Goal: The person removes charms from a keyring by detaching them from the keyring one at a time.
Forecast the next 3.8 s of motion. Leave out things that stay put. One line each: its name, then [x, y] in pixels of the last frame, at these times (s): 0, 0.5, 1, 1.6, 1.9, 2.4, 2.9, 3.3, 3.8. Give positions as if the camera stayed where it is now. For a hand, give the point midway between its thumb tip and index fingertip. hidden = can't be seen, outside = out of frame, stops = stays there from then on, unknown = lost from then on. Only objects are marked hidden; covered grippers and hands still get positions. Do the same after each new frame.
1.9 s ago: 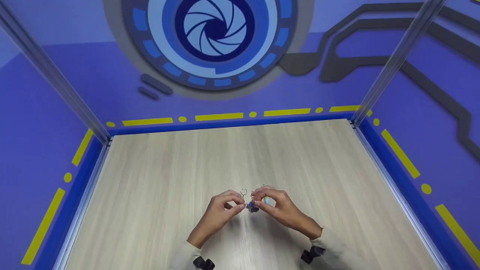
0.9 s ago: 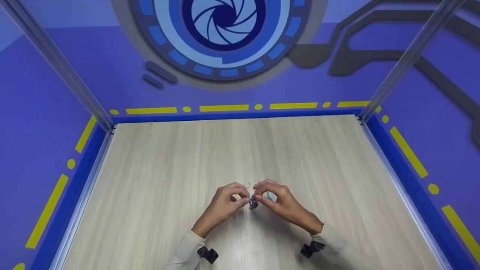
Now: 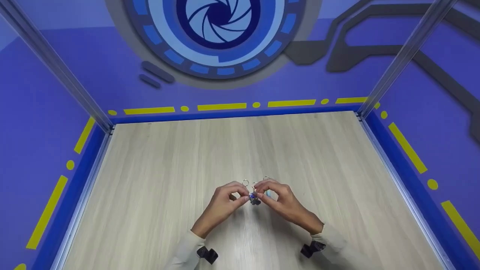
small metal keyring: [250, 197] [250, 197] [249, 197] [250, 196] [248, 196] [242, 195] stops
dark blue figure charm: [255, 200] [255, 200] [254, 203] [253, 204] [257, 201] [277, 199] [282, 192] stops
left hand: [252, 200] [253, 200] [252, 199] [252, 198] [251, 197] [244, 197] stops
right hand: [260, 199] [260, 200] [260, 201] [260, 201] [261, 201] [282, 195] [285, 186] [281, 183] [279, 184]

